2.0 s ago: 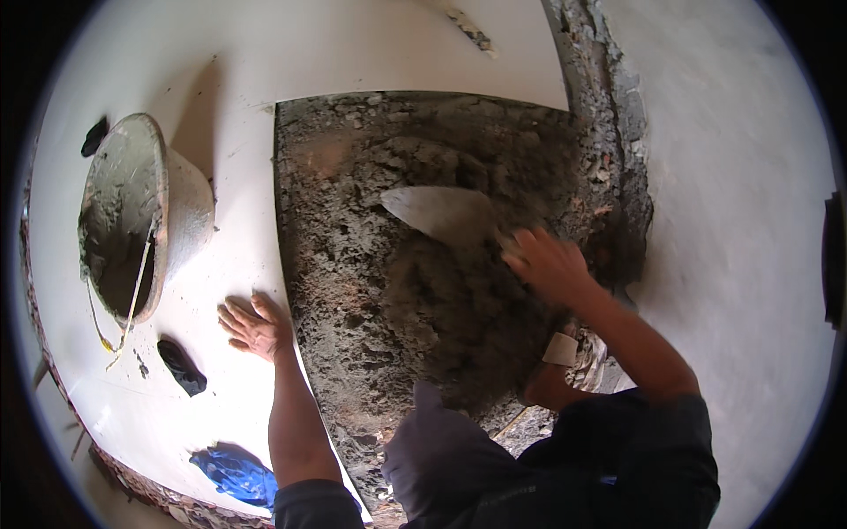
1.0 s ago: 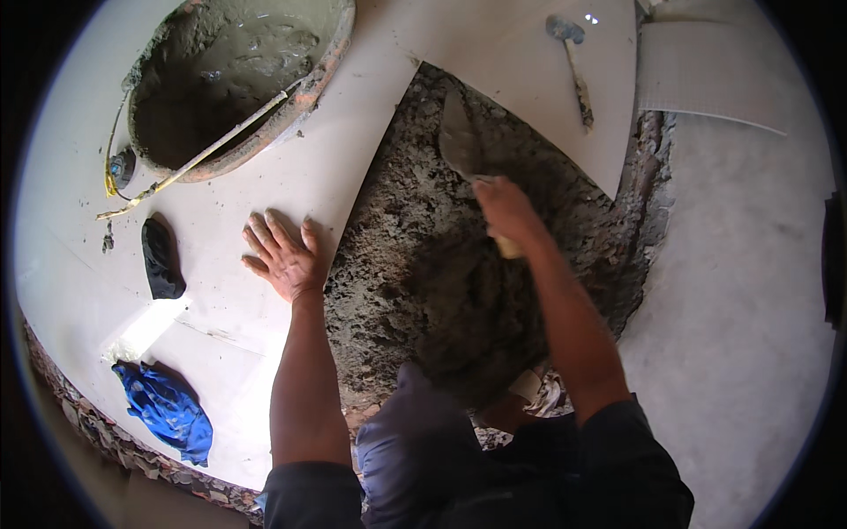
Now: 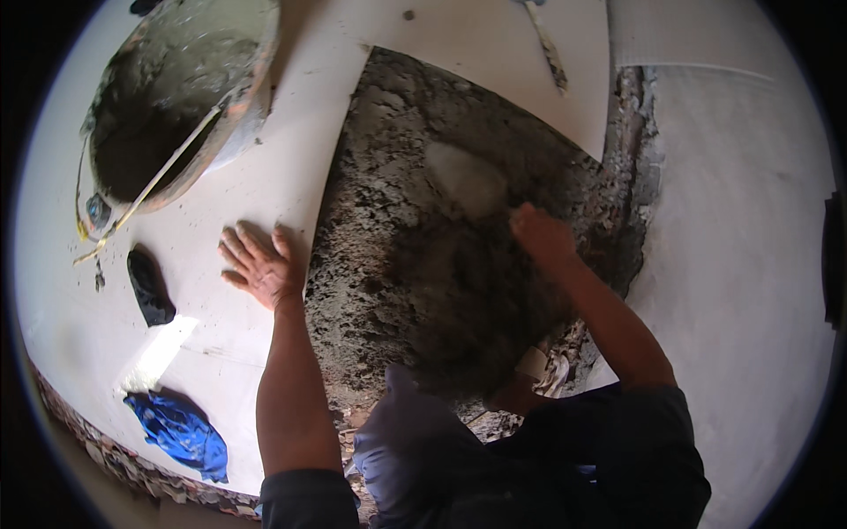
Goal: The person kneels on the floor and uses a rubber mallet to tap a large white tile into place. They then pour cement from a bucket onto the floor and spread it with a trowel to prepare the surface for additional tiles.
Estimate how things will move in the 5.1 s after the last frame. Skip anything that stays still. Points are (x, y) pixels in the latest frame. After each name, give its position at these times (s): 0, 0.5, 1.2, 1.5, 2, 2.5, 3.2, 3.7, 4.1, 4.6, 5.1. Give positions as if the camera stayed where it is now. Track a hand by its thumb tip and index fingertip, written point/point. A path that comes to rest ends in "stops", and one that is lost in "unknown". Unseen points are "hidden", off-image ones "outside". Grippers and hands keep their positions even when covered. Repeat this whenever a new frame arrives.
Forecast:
metal trowel with wooden handle: (484, 192) (541, 199) (571, 174) (580, 211) (559, 172) (579, 232) (507, 312) (582, 211) (590, 204) (586, 223) (500, 214)
right hand: (510, 224)/(525, 220) (556, 239)/(567, 234) (590, 191)/(597, 191) (589, 231)/(596, 235) (578, 195)/(584, 197) (591, 262)/(598, 262) (541, 335)/(550, 327) (587, 241)/(596, 247) (594, 227)/(601, 233) (588, 235)/(585, 245) (517, 240)/(522, 245)

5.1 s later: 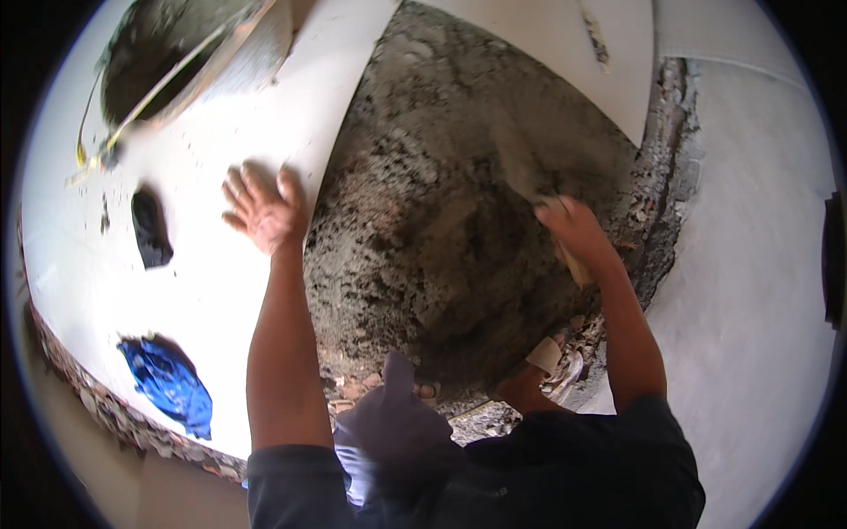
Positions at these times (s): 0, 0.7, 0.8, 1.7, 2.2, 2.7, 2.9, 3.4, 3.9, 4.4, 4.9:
metal trowel with wooden handle: (529, 183) (416, 227) (436, 232) (449, 146) (461, 95) (466, 86) (468, 74) (492, 80) (450, 97) (494, 190) (497, 74)
left hand: (285, 171)/(239, 164) (286, 165)/(255, 151) (284, 168)/(256, 152) (270, 201)/(240, 188) (270, 203)/(240, 192) unknown
right hand: (545, 212)/(550, 220) (421, 257)/(433, 254) (442, 259)/(458, 257) (489, 166)/(508, 154) (501, 108)/(521, 96) (512, 99)/(536, 91) (506, 86)/(527, 75) (522, 102)/(550, 102) (466, 103)/(499, 116) (533, 200)/(552, 186) (520, 91)/(539, 83)

